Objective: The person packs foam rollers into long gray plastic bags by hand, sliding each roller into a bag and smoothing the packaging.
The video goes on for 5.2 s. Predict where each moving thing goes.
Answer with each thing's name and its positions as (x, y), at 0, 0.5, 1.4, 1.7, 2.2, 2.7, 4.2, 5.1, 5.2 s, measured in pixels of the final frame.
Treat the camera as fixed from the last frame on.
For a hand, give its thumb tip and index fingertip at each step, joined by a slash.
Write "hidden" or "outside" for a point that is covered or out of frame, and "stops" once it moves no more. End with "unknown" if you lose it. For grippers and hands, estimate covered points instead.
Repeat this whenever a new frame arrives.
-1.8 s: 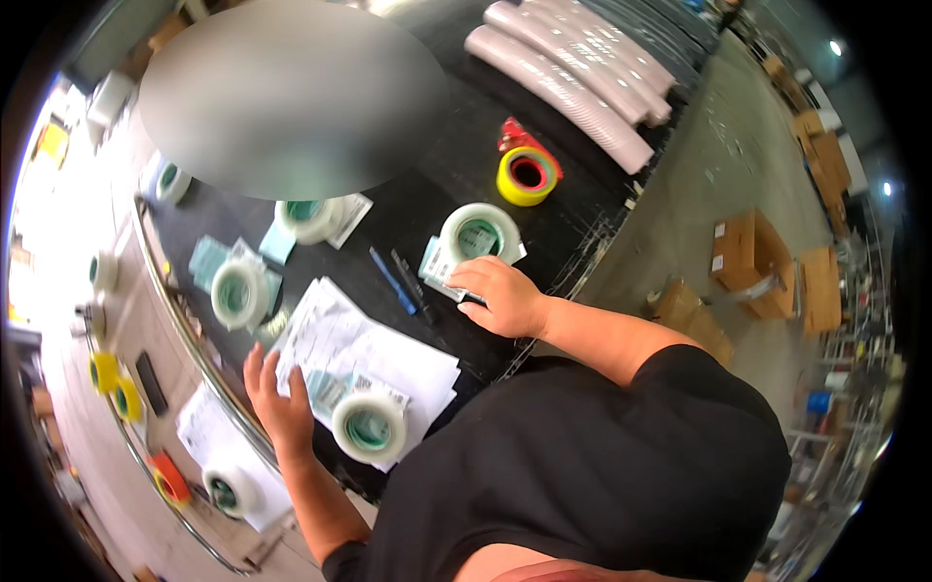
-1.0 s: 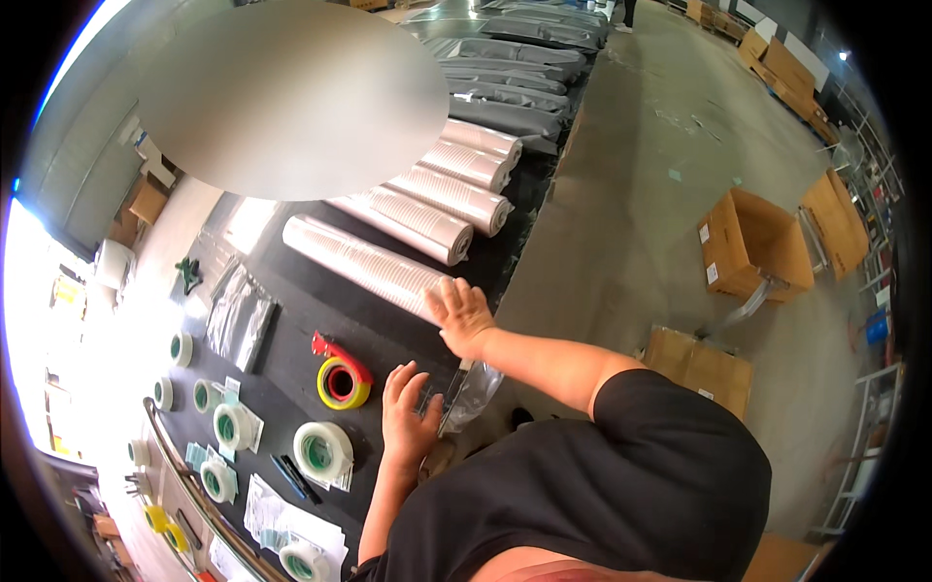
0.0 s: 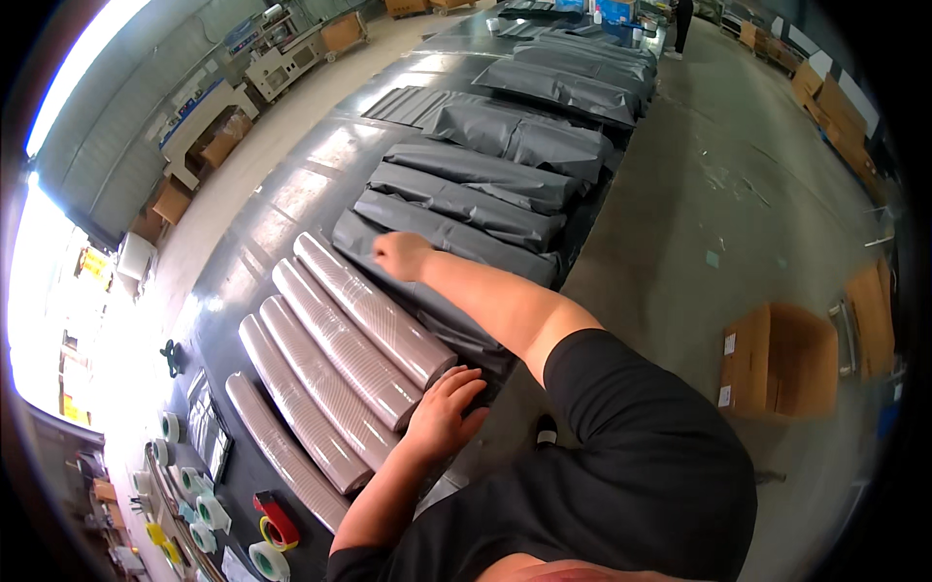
pink foam roller: (371, 308) (371, 308) (371, 308) (371, 308) (371, 308) (371, 308) (371, 308) (328, 327) (329, 324)
stack of gray plastic bags: (422, 109) (422, 109) (422, 109) (422, 109) (422, 109) (464, 139) (405, 53) (364, 246) (379, 257)
gray bagged roller: (415, 291) (415, 291) (415, 291) (415, 291) (415, 291) (415, 291) (471, 213) (479, 205) (479, 205)
gray bagged roller: (454, 240) (454, 240) (454, 240) (454, 240) (454, 240) (454, 240) (494, 190) (506, 175) (506, 175)
gray bagged roller: (466, 204) (466, 204) (463, 200) (454, 197) (471, 181) (477, 185) (510, 153) (520, 147) (520, 147)
gray bagged roller: (484, 175) (469, 167) (498, 177) (486, 178) (488, 161) (489, 168) (522, 127) (536, 122) (536, 122)
gray bagged roller: (517, 141) (517, 141) (517, 140) (499, 153) (507, 143) (513, 159) (538, 94) (555, 99) (555, 99)
left hand: (485, 414)/(483, 384) (450, 272)/(408, 267) (466, 213)/(431, 205) (482, 211)/(446, 204) (513, 185)/(480, 177) (561, 159)/(529, 149) (472, 202)/(430, 223) (363, 344)/(316, 340) (366, 345)/(319, 338)
right hand: (376, 260)/(377, 257) (476, 174)/(470, 149) (546, 135)/(540, 106) (549, 184)/(528, 148) (567, 179)/(544, 149) (529, 135)/(537, 118) outside (388, 191)/(385, 202) (426, 222)/(426, 231)

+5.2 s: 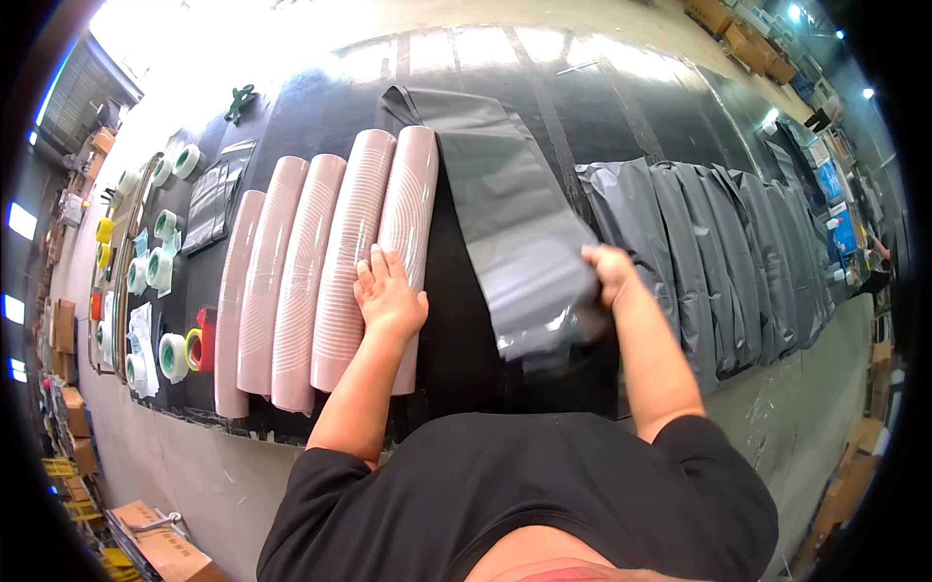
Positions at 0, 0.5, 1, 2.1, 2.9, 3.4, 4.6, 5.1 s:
pink foam roller: (409, 250) (411, 258) (475, 278) (604, 361) (608, 435) (621, 456) (547, 392) hidden
stack of gray plastic bags: (510, 218) (497, 178) (496, 15) (543, 275) stops
long gray plastic bag: hidden hidden hidden (512, 264) (523, 223) (525, 232) (509, 258) (508, 260)
left hand: (423, 299)/(388, 251) (426, 297)/(382, 249) (477, 318)/(464, 275) (529, 373)/(539, 341) (525, 313)/(513, 311) (521, 366)/(509, 342) (515, 403)/(512, 386) (527, 428)/(521, 411)
right hand: (581, 249)/(571, 252) (588, 181)/(580, 184) outside (612, 431)/(618, 361) (636, 499)/(645, 462) (638, 511)/(631, 447) (562, 464)/(570, 430) (567, 335)/(566, 298)

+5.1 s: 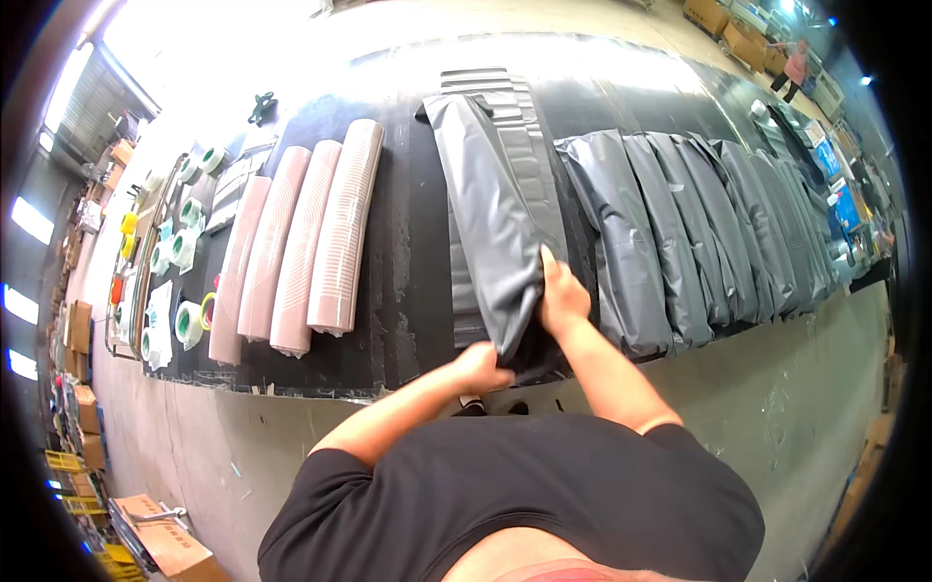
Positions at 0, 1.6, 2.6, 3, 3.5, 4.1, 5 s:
long gray plastic bag: (491, 218) (471, 245) (466, 263) (471, 267) (458, 236) (442, 176) (399, 206)
left hand: (511, 374)/(506, 359) (435, 281)/(435, 290) (461, 395)/(460, 393) (411, 353)/(414, 320) (437, 299)/(460, 282) (411, 194)/(411, 212) (384, 236)/(360, 205)
right hand: (550, 286)/(545, 248) (539, 316)/(541, 323) (458, 393)/(459, 387) (618, 461)/(620, 446) (514, 292)/(489, 279) (485, 160)/(491, 176) (402, 244)/(442, 214)

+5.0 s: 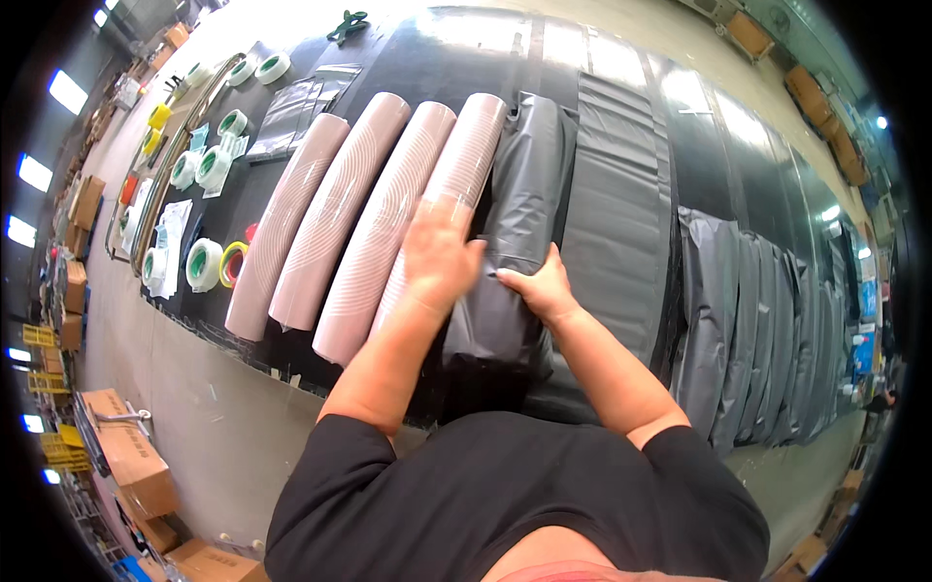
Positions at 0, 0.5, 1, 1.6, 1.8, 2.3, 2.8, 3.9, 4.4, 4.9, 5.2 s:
pink foam roller: (449, 196) (395, 232) (647, 342) (619, 438) (609, 441) (615, 471) (615, 460) (535, 387) hidden hidden hidden
long gray plastic bag: (517, 226) (476, 234) (455, 260) stops
long gray plastic bag: (615, 240) (615, 240) (615, 240) (610, 264) (612, 248) (621, 260) (606, 274) (596, 286) (638, 277) (613, 313) (629, 291)
left hand: (490, 256)/(471, 206) (403, 284)/(398, 235) (581, 370)/(587, 347) (578, 354)/(576, 346) (590, 329)/(581, 326) (564, 372)/(550, 327) (576, 415)/(589, 373) (522, 359)/(521, 361) (531, 393)/(532, 390) (560, 376)/(553, 385) (616, 336)/(607, 353)
right hand: (505, 270)/(551, 243) (444, 291)/(504, 257) (670, 389)/(656, 347) (624, 525)/(648, 464) (612, 518)/(649, 461) (636, 532)/(614, 484) (604, 498)/(645, 445) (589, 386)/(589, 377) (578, 412)/(582, 405) (605, 396)/(597, 391) (616, 348)/(601, 348)

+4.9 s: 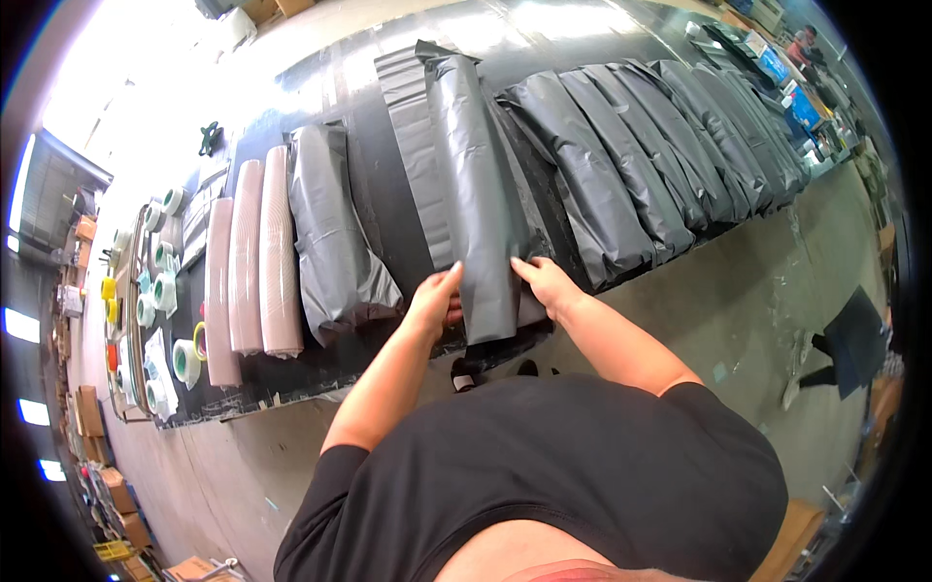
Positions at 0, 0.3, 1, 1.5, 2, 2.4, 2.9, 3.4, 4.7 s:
long gray plastic bag: (478, 196) (481, 174) (479, 210) (493, 242) (490, 246) (490, 247) (492, 249) (490, 248) (476, 201)
left hand: (458, 267)/(465, 282) (483, 207)/(491, 227) (469, 262)/(473, 282) (467, 316)/(474, 327) (488, 371)/(489, 366) (482, 375)/(481, 366) (487, 373)/(481, 368) (484, 378)/(482, 373) (451, 274)/(479, 242)
right hand: (513, 261)/(515, 267) (496, 219)/(489, 230) (551, 271)/(534, 285) (567, 315)/(563, 327) (487, 364)/(482, 351) (496, 375)/(501, 368) (484, 363)/(486, 354) (484, 365)/(484, 353) (535, 243)/(508, 227)

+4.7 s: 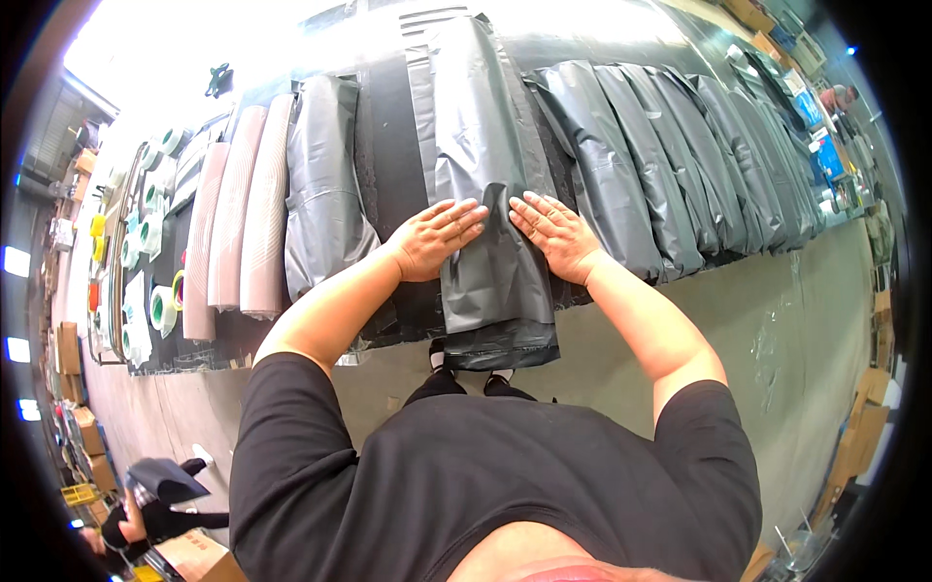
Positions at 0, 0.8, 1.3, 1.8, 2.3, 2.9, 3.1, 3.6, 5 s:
pink foam roller: (266, 204) (266, 204) (266, 204) (266, 204) (267, 187) (389, 139) (529, 194) (572, 284) (530, 282)
long gray plastic bag: (484, 182) (471, 107) (459, 97) (406, 128) (371, 176) (336, 193) stops
long gray plastic bag: hidden hidden hidden (486, 102) (486, 102) (486, 102) (486, 102) (474, 138) (474, 126)
left hand: (444, 254)/(480, 226) (423, 121)/(428, 142) (448, 127)/(436, 112) (428, 158)/(408, 153) (287, 248)/(247, 221) (394, 220)/(378, 175) (466, 218)/(465, 208) (476, 219)/(483, 209) (490, 278)/(487, 268)
right hand: (539, 236)/(513, 215) (524, 88)/(522, 106) (486, 108)/(503, 93) (427, 155)/(462, 143) (380, 222)/(417, 165) (425, 170)/(400, 167) (548, 225)/(530, 215) (605, 341)/(570, 324) (539, 291)/(558, 257)

